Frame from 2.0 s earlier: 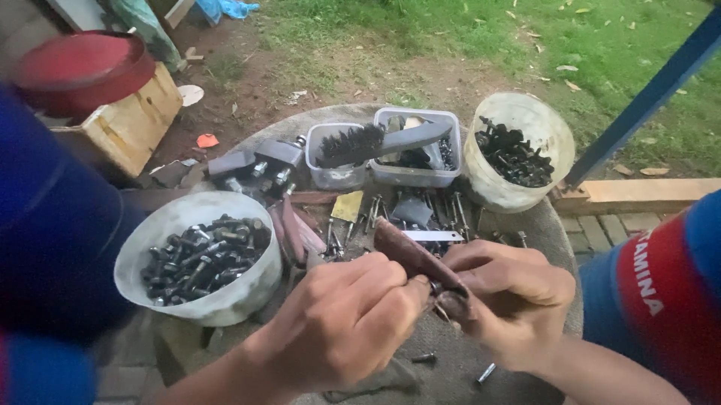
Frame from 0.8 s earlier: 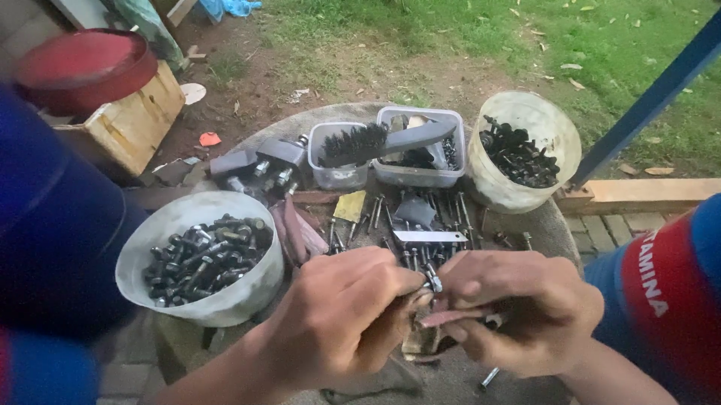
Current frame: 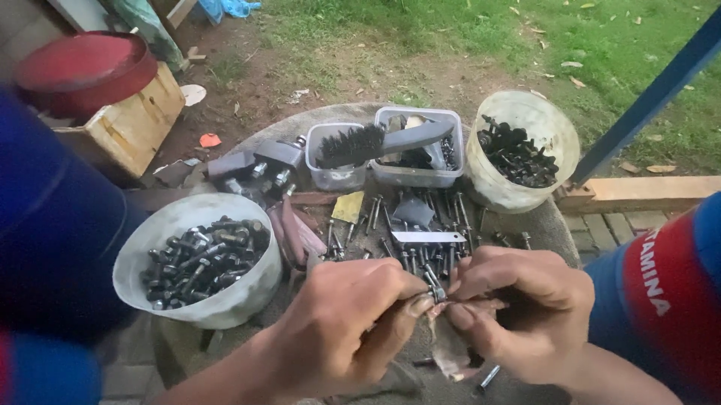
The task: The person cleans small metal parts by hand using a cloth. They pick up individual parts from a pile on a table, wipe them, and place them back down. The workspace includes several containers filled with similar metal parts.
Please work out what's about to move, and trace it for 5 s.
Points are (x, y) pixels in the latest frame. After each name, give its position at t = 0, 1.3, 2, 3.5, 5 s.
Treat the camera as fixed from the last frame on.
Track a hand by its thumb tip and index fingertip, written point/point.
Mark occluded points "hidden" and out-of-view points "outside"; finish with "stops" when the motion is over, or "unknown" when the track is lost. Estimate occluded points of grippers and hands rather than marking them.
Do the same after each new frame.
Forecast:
folded reddish-brown abrasive cloth: (457, 332) (478, 260) (475, 284) (457, 295) (473, 306)
long steel bolt: (430, 295) (385, 255) (389, 267) (418, 287) (428, 289)
left hand: (419, 305)/(420, 305) (407, 273)/(396, 276) (406, 274)/(401, 279) (415, 292)/(398, 303) (418, 300)/(407, 307)
right hand: (450, 307)/(454, 297) (465, 256)/(481, 259) (443, 298)/(438, 266) (439, 289)/(453, 281) (444, 304)/(456, 298)

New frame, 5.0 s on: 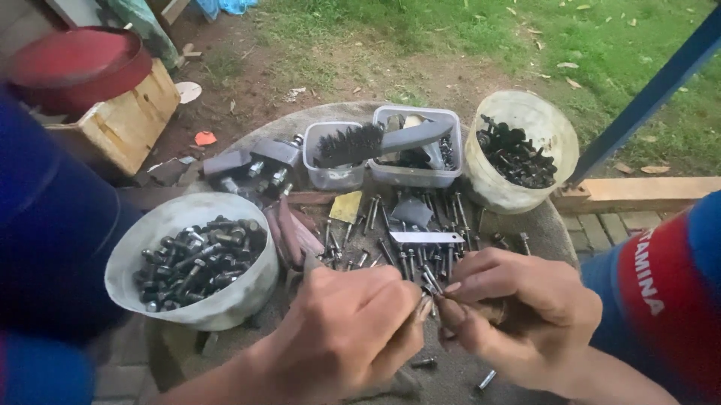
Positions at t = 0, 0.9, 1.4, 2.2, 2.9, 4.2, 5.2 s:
folded reddish-brown abrasive cloth: (473, 309) (463, 318) (457, 290) (475, 295) (454, 302) (422, 312) (421, 317)
long steel bolt: (428, 292) (430, 299) (404, 304) (421, 277) (417, 262) hidden hidden
left hand: (418, 304)/(407, 311) (424, 323)/(405, 326) (413, 303)/(413, 307) (415, 277)/(374, 307) (408, 272)/(411, 243) (409, 287)/(414, 253) (406, 275)/(424, 246)
right hand: (444, 307)/(456, 302) (432, 318)/(450, 308) (465, 290)/(456, 278) (438, 304)/(453, 287) (449, 275)/(443, 268) (415, 283)/(429, 280) (419, 291)/(447, 286)

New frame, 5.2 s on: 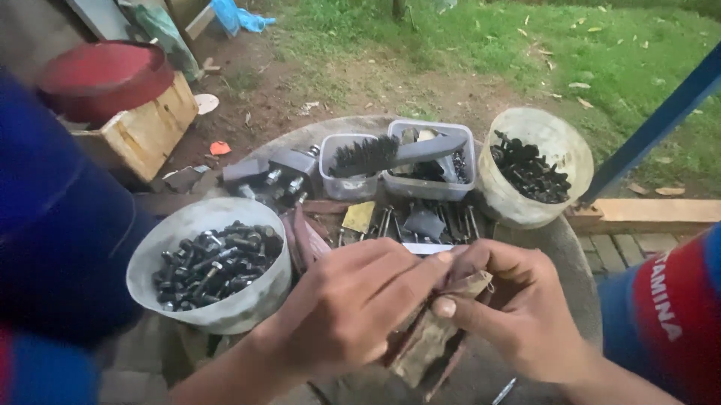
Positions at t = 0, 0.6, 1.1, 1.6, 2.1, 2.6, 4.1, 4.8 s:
folded reddish-brown abrasive cloth: (437, 332) (419, 311) (418, 311) (409, 331) (433, 342) (476, 275) (447, 309) (492, 307)
long steel bolt: hidden hidden hidden (416, 274) (439, 284) (423, 268) (425, 287) (432, 310)
left hand: (426, 288)/(444, 260) (420, 311)/(429, 244) (415, 306)/(417, 230) (420, 303)/(416, 238) (434, 339)/(440, 260) (422, 321)/(425, 234) (426, 332)/(433, 237) (447, 360)/(414, 260)
right hand: (436, 305)/(463, 302) (424, 279)/(440, 275) (426, 282)/(438, 294) (413, 298)/(434, 307) (450, 308)/(457, 323) (501, 257)/(513, 237) (436, 285)/(416, 296) (502, 298)/(452, 329)

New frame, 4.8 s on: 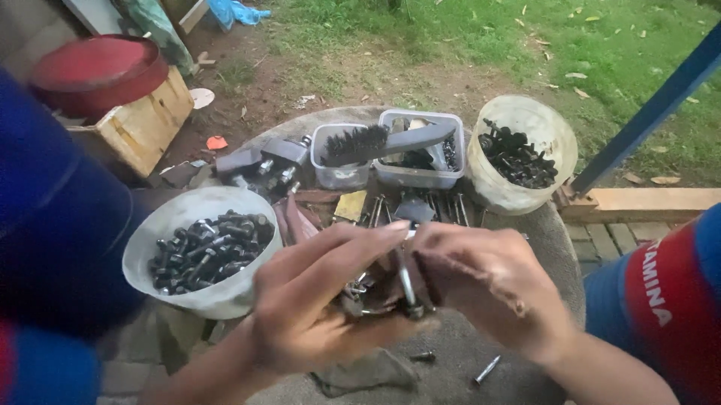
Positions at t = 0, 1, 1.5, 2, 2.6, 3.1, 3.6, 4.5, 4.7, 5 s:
folded reddish-brown abrasive cloth: (462, 276) hidden hidden (518, 359) (462, 295) (420, 285) (421, 277) (397, 239) stops
long steel bolt: (406, 279) hidden hidden hidden (410, 264) (393, 245) hidden hidden hidden (386, 205)

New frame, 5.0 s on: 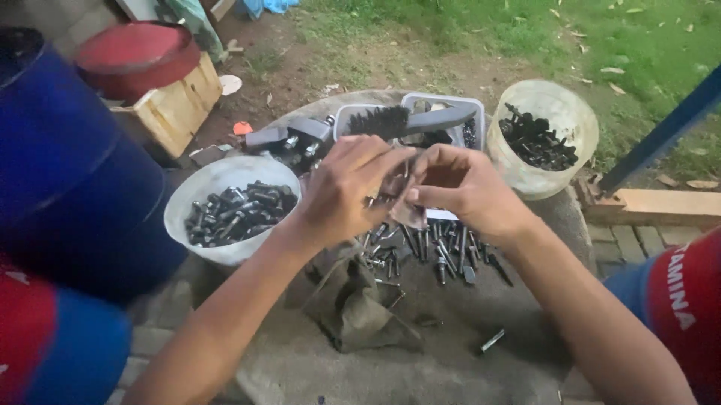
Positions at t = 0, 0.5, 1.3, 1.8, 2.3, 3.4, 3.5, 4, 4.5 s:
folded reddish-brown abrasive cloth: (409, 202) (429, 191) (431, 186) (440, 155) (439, 150) (451, 180) (451, 182) (443, 188) (450, 163)
long steel bolt: (403, 174) (408, 178) (416, 186) (406, 182) (408, 172) (417, 181) (419, 183) (419, 189) (396, 171)
left hand: (416, 201)/(411, 155) (427, 210)/(428, 167) (426, 220)/(424, 166) (412, 208)/(412, 155) (410, 204)/(417, 145) (413, 214)/(430, 153) (411, 214)/(429, 154) (412, 219)/(434, 165) (397, 197)/(406, 151)
right hand: (403, 202)/(413, 187) (408, 206)/(420, 189) (419, 200)/(414, 176) (426, 167)/(433, 165) (459, 150)/(470, 147) (420, 191)/(425, 193) (421, 193)/(428, 194) (419, 201)/(428, 199) (419, 197)/(443, 175)

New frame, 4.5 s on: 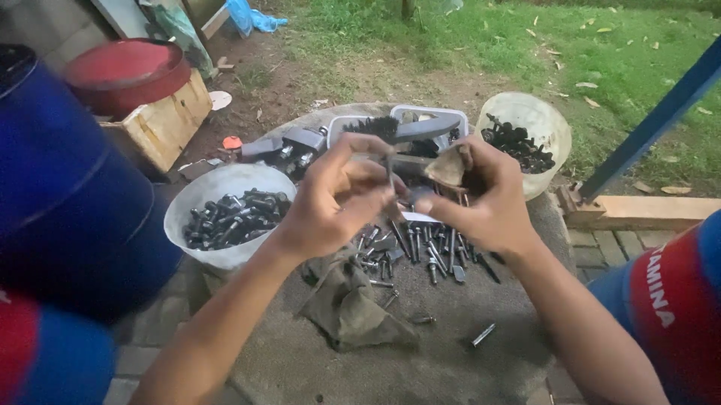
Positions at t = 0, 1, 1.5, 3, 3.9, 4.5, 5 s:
folded reddish-brown abrasive cloth: (439, 168) (433, 180) (426, 174) (411, 169) (412, 170) (426, 173) (421, 173)
long steel bolt: (390, 174) (399, 202) (406, 184) hidden hidden hidden hidden
left hand: (391, 199)/(399, 155) (399, 206)/(409, 210) (400, 193)/(411, 213) (354, 221)/(348, 222) (386, 234)/(390, 221) (355, 213)/(362, 199) (350, 223)/(346, 210)
right hand: (412, 200)/(433, 179) (413, 199)/(424, 189) (419, 181)/(424, 190) (429, 186)/(423, 177) (427, 187)/(423, 178) (439, 185)/(426, 177) (435, 189)/(424, 181)

